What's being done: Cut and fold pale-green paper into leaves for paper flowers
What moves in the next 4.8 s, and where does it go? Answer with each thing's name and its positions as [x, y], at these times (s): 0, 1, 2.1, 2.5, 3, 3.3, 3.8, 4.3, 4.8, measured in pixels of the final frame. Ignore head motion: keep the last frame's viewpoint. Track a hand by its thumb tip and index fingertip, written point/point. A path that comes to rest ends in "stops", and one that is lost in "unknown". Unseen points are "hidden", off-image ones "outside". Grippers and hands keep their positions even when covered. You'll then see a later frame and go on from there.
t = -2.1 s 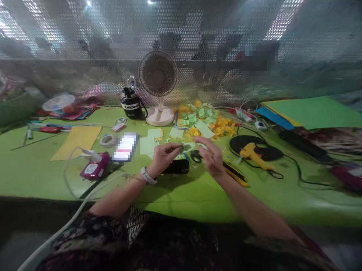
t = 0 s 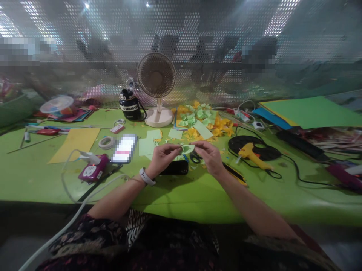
left hand: [182, 150]/[182, 148] [180, 147]/[182, 142] [179, 151]/[184, 146] [177, 153]/[184, 148] [178, 154]/[184, 149] [177, 153]/[183, 147] [197, 181]/[186, 145] [182, 151]/[185, 141] [180, 148]/[182, 144]
right hand: [194, 148]/[190, 146] [192, 150]/[187, 147] [191, 152]/[184, 149] [192, 152]/[183, 149] [188, 153]/[182, 149] [187, 154]/[178, 146] [175, 188]/[182, 146] [185, 153]/[178, 143] [188, 149]/[185, 148]

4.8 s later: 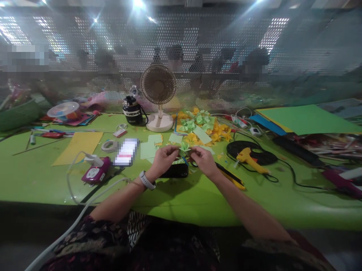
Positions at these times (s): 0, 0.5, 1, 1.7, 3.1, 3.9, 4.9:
small folded pale-green paper piece: hidden hidden hidden hidden [171, 149] [176, 144] [179, 150]
black-handled scissors: [193, 160] [193, 160] [193, 160] [193, 160] [193, 152] [191, 144] [189, 144]
left hand: [181, 151]/[182, 148] [182, 153]/[181, 146] [182, 151]/[179, 145] [159, 131]/[160, 131] [173, 150]/[168, 151] [177, 144]/[174, 145] [182, 150]/[180, 151]
right hand: [188, 152]/[185, 152] [188, 153]/[187, 150] [188, 152]/[188, 149] [192, 143]/[189, 144] [198, 160]/[200, 159] [185, 150]/[192, 146] [183, 154]/[192, 145]

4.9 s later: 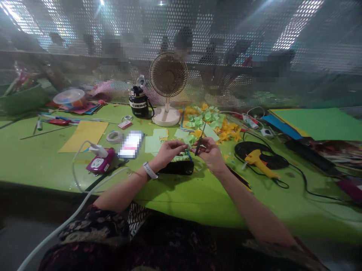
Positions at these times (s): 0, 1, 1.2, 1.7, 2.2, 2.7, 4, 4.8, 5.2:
small folded pale-green paper piece: [186, 147] [179, 136] [180, 136] [180, 137] [180, 136] [178, 134] [179, 137] [181, 142] [181, 143]
black-handled scissors: [200, 142] [190, 148] [192, 149] [191, 149] [191, 150] [191, 149] [191, 150] [190, 152] [190, 153]
left hand: [189, 147]/[187, 148] [179, 134]/[177, 136] [180, 134]/[178, 137] [180, 134]/[177, 137] [180, 134]/[178, 138] [177, 132]/[175, 135] [179, 134]/[177, 138] [178, 138]/[180, 132] [177, 139]/[181, 134]
right hand: [190, 151]/[200, 142] [188, 156]/[193, 154] [187, 159]/[193, 154] [186, 158]/[193, 154] [187, 158]/[195, 155] [187, 157]/[195, 156] [187, 158]/[195, 157] stops

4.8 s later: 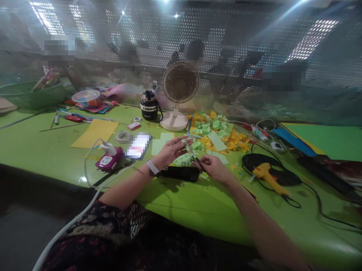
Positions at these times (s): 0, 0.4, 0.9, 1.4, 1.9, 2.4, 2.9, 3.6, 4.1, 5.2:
black-handled scissors: [197, 159] [196, 160] [197, 159] [217, 156] [225, 157] stops
blue pen-like tool: [195, 162] [195, 162] [195, 162] [195, 162] [195, 162] hidden hidden hidden [218, 151] [211, 146]
left hand: [185, 143]/[188, 138] [185, 144]/[188, 139] [183, 145]/[186, 140] [184, 147]/[186, 141] [184, 148]/[187, 142] [190, 148]/[189, 143] [190, 151]/[190, 142] [189, 154]/[190, 153] [189, 150]/[189, 153] [190, 146]/[189, 148]
right hand: [191, 165]/[200, 165] [191, 165]/[200, 166] [195, 162]/[201, 167] [207, 156]/[215, 160] [222, 162]/[231, 163] [190, 156]/[191, 159] [195, 154]/[194, 156] [198, 154]/[198, 156] [220, 145]/[217, 144] [209, 150]/[209, 150]

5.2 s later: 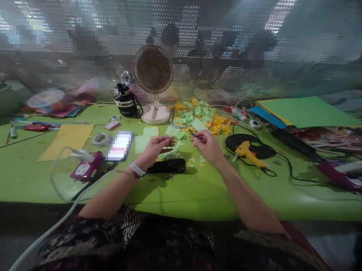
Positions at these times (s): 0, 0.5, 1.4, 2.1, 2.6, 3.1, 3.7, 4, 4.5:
blue pen-like tool: [194, 135] [182, 143] stops
right hand: [192, 139]/[193, 139] [184, 146]/[183, 146] [183, 146]/[183, 146] stops

